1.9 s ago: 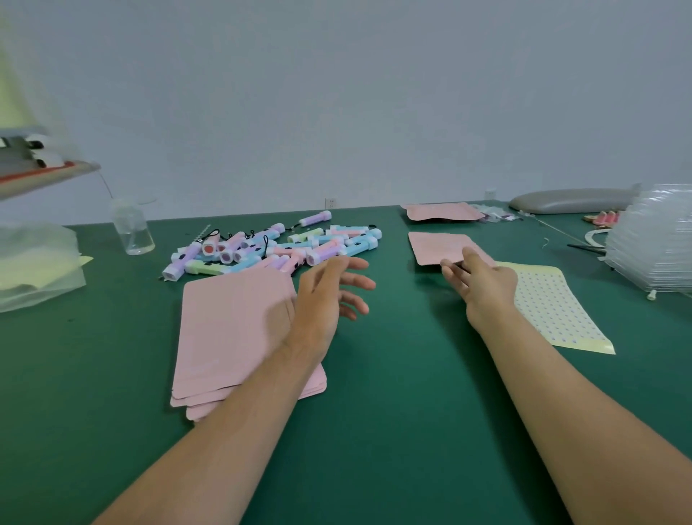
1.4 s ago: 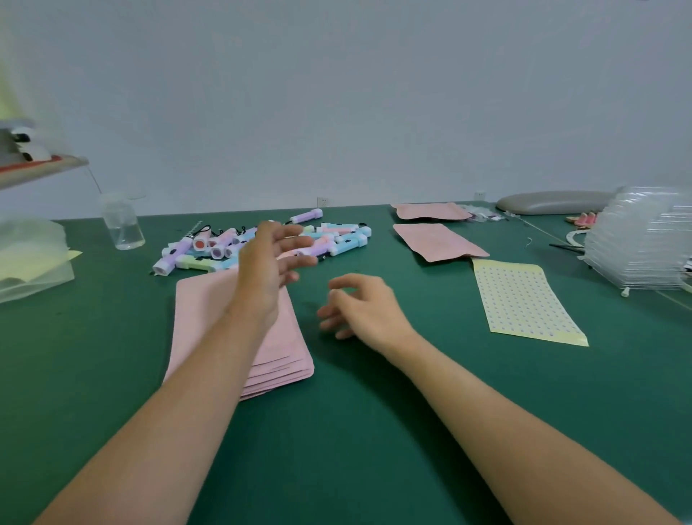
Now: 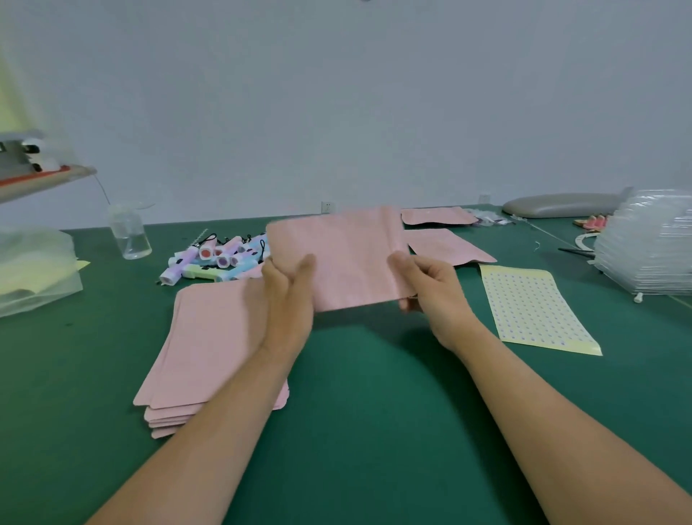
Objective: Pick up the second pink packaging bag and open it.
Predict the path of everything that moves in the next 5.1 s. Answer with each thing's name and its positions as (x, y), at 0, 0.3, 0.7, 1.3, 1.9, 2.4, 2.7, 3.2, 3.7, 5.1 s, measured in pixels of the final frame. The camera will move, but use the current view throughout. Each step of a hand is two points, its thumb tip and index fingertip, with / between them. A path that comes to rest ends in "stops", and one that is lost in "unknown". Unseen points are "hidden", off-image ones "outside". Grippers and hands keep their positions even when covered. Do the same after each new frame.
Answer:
pink packaging bag: (339, 260) (374, 228) (363, 255) (352, 249) (379, 257) (364, 263) (364, 258) (371, 261) (373, 252) (414, 262)
left hand: (311, 255)/(289, 253) (366, 278)/(366, 257) (382, 281)/(376, 269) (346, 275)/(356, 287) (359, 288)/(352, 273) (341, 278)/(335, 252) (353, 284)/(353, 301) (359, 286)/(347, 264) (341, 304)/(340, 249) (374, 304)/(380, 274)
right hand: (393, 254)/(393, 283) (390, 263)/(383, 271) (372, 288)/(382, 306) (376, 279)/(396, 298) (376, 287)/(387, 314) (401, 282)/(401, 303) (378, 286)/(394, 313) (368, 289)/(382, 315) (387, 282)/(349, 310) unknown

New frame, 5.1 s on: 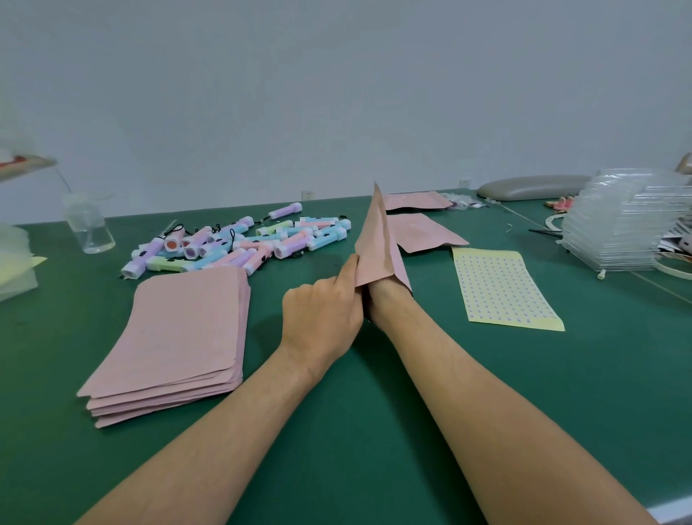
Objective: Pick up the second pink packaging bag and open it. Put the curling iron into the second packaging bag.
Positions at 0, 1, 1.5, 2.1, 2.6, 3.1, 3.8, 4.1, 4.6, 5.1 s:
pink packaging bag: (378, 245) hidden hidden hidden (260, 264) (271, 261) (274, 259) (275, 259) (267, 261) (266, 260)
light blue mini curling iron: hidden hidden hidden hidden hidden (332, 227) (333, 227) (351, 241) (342, 283) (348, 258)
left hand: (343, 289)/(349, 259) (315, 228)/(338, 257) unknown

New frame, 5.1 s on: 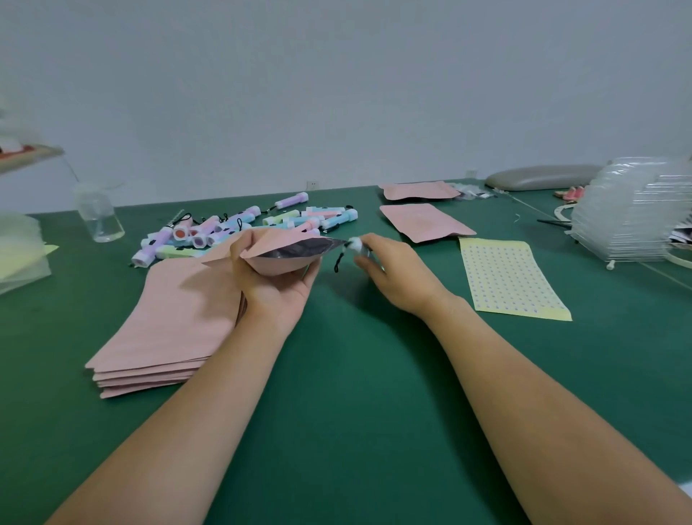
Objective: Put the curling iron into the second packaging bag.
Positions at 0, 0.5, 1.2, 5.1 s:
light blue mini curling iron: (356, 247) (384, 234) (368, 234) hidden
right hand: (359, 256)/(362, 258) (359, 230)/(379, 248) (359, 213)/(377, 242) unknown

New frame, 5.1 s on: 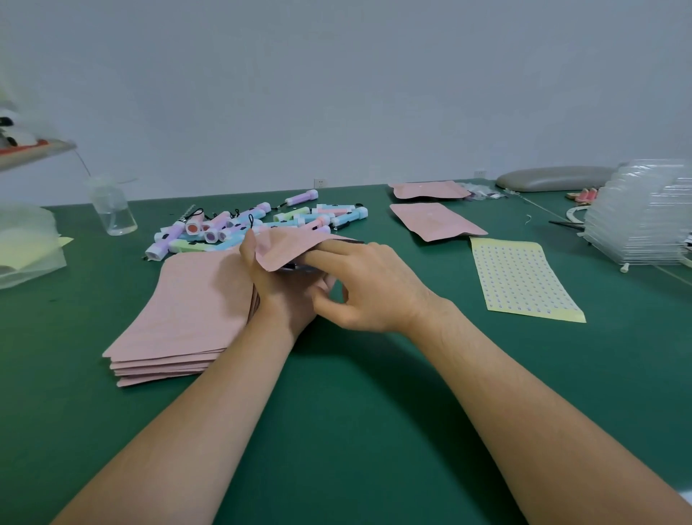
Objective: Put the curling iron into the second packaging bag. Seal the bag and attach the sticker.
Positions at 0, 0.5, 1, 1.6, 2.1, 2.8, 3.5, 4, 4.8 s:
pink packaging bag: hidden (299, 247) (301, 244) (318, 223) (346, 195) (366, 231) (371, 265) (363, 300) (368, 305)

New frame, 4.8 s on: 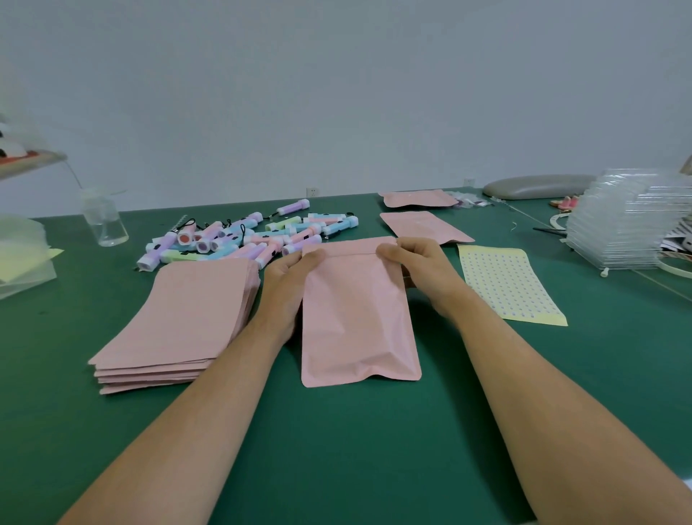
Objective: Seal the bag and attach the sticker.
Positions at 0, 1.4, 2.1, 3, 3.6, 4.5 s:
pink packaging bag: (358, 312) (355, 326) (354, 323) stops
yellow sticker sheet: (508, 284) (508, 284) (508, 284) (424, 280) (427, 279) (427, 288)
left hand: (326, 249)/(332, 257) (339, 255)/(312, 227) (338, 254)/(322, 237) stops
right hand: (379, 245)/(385, 268) (360, 257)/(366, 250) (459, 223)/(460, 227) (436, 319)/(433, 298) (429, 311)/(431, 306) (396, 270)/(396, 276)

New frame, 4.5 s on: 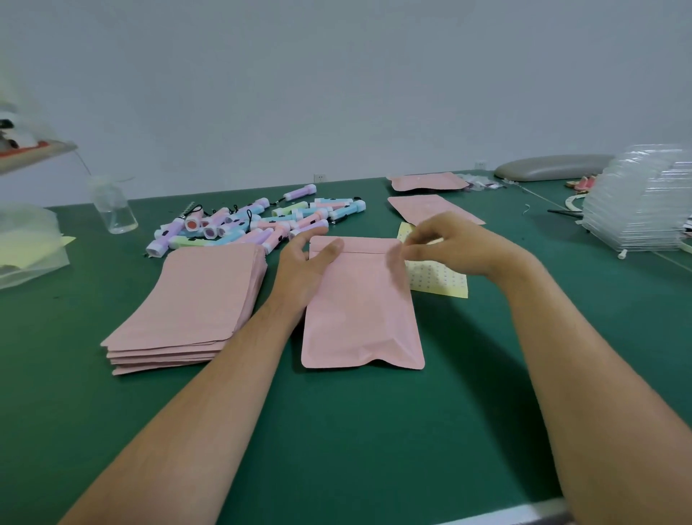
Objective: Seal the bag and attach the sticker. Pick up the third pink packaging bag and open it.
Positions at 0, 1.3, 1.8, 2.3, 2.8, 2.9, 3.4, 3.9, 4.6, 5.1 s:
pink packaging bag: (361, 303) (361, 299) (360, 298) (326, 255) (329, 227) (331, 223) (423, 197) (480, 205) stops
pink packaging bag: (196, 297) (196, 297) (196, 297) (196, 297) (196, 297) (196, 297) (196, 297) (196, 297) (196, 297) (326, 220)
yellow sticker sheet: (435, 271) (428, 250) (501, 275) (522, 268) stops
small round sticker: (403, 251) (357, 283) (355, 282) (311, 243) (326, 219) (328, 215) hidden hidden hidden hidden
left hand: (338, 237)/(327, 226) (329, 236)/(321, 226) (328, 238)/(324, 230) (266, 234)/(264, 238) (354, 243)/(339, 227) (352, 248)/(337, 228) (341, 245)/(323, 227) (341, 246)/(329, 231) (271, 292)/(256, 231) (343, 263)/(368, 254)
right hand: (403, 253)/(404, 259) (405, 245)/(411, 240) (497, 235)/(512, 253) (374, 289)/(376, 297) (377, 233)/(380, 251) (376, 235)/(376, 252) (455, 202)/(438, 211) (438, 222)/(437, 225) (363, 265)/(348, 266) (382, 212)/(359, 235)

